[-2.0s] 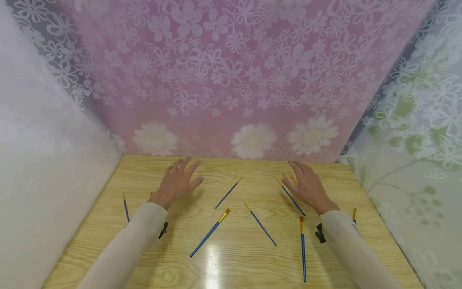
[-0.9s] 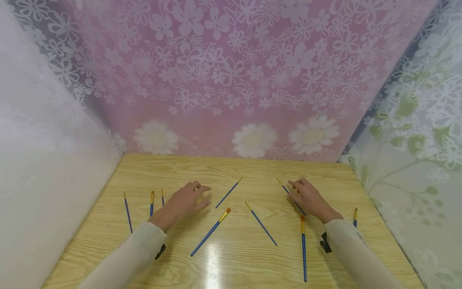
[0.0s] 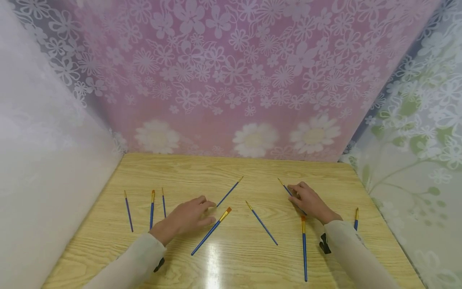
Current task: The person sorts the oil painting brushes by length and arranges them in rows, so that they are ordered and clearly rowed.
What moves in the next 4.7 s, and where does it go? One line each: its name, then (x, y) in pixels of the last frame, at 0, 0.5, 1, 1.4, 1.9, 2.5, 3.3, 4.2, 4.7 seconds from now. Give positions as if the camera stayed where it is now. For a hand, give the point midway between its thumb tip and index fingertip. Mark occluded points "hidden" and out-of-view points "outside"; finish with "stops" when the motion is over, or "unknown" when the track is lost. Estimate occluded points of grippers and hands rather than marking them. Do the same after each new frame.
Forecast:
wide flat blue paintbrush: (212, 231) (212, 231) (211, 231) (212, 230) (213, 228) (213, 225) (208, 206) (200, 190) (197, 182)
left hand: (220, 212) (222, 220) (224, 225) (224, 226) (224, 226) (223, 222) (218, 205) (210, 184) (204, 176)

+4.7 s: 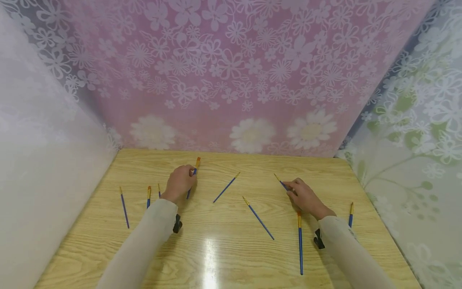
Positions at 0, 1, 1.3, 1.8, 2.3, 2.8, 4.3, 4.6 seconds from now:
wide flat blue paintbrush: (193, 177) (203, 177) stops
left hand: (201, 172) (209, 171) (210, 170) (210, 170) (209, 170) (209, 170) (220, 181) (227, 182)

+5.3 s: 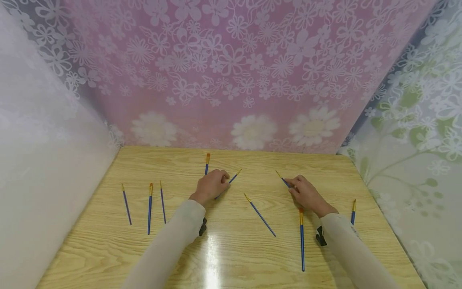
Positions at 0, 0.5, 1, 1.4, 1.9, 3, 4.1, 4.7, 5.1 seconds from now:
thin blue paintbrush: (229, 183) (229, 183) (229, 183) (231, 184) (232, 184) (223, 192) (202, 215) (199, 222) (199, 223)
left hand: (235, 181) (235, 181) (236, 181) (237, 181) (239, 182) (230, 191) (209, 206) (206, 212) (206, 214)

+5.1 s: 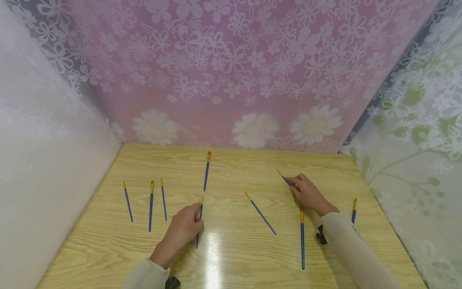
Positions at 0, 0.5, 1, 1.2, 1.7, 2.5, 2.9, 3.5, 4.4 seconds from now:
thin blue paintbrush: (164, 199) (164, 199) (164, 199) (164, 199) (164, 199) (169, 198) (172, 197) (179, 194) (180, 195)
left hand: (206, 212) (207, 210) (186, 195) (179, 192) (171, 198) (175, 191) (181, 190) (186, 189) (189, 190)

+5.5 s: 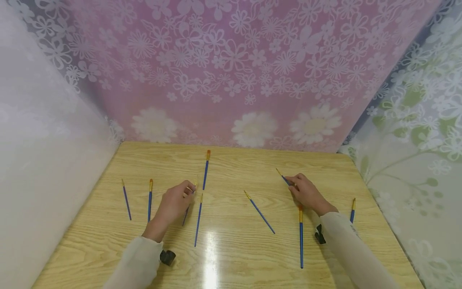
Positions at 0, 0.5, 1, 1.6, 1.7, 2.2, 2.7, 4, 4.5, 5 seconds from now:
thin blue paintbrush: (190, 204) (199, 211) (206, 217) (207, 220) stops
left hand: (200, 193) (210, 204) (215, 210) (216, 212) (216, 213) (216, 214) (216, 216) (168, 198) (157, 196) (161, 197)

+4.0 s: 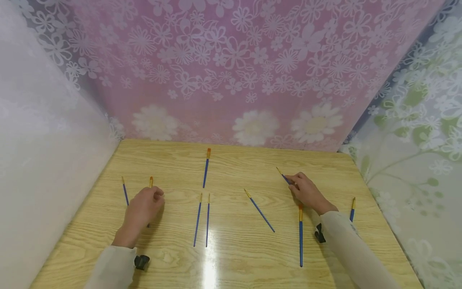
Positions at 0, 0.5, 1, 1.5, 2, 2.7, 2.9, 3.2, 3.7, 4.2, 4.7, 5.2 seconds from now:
medium flat blue paintbrush: (150, 202) (149, 202) (152, 201) (160, 199) (163, 200) (168, 197) (173, 193) (182, 187) (197, 181) (208, 171) (211, 169) (214, 169)
left hand: (168, 196) (157, 194) (161, 194) (171, 197) (173, 199) (178, 194) (182, 189) (192, 182) (205, 176) (216, 168) (220, 166) (223, 166)

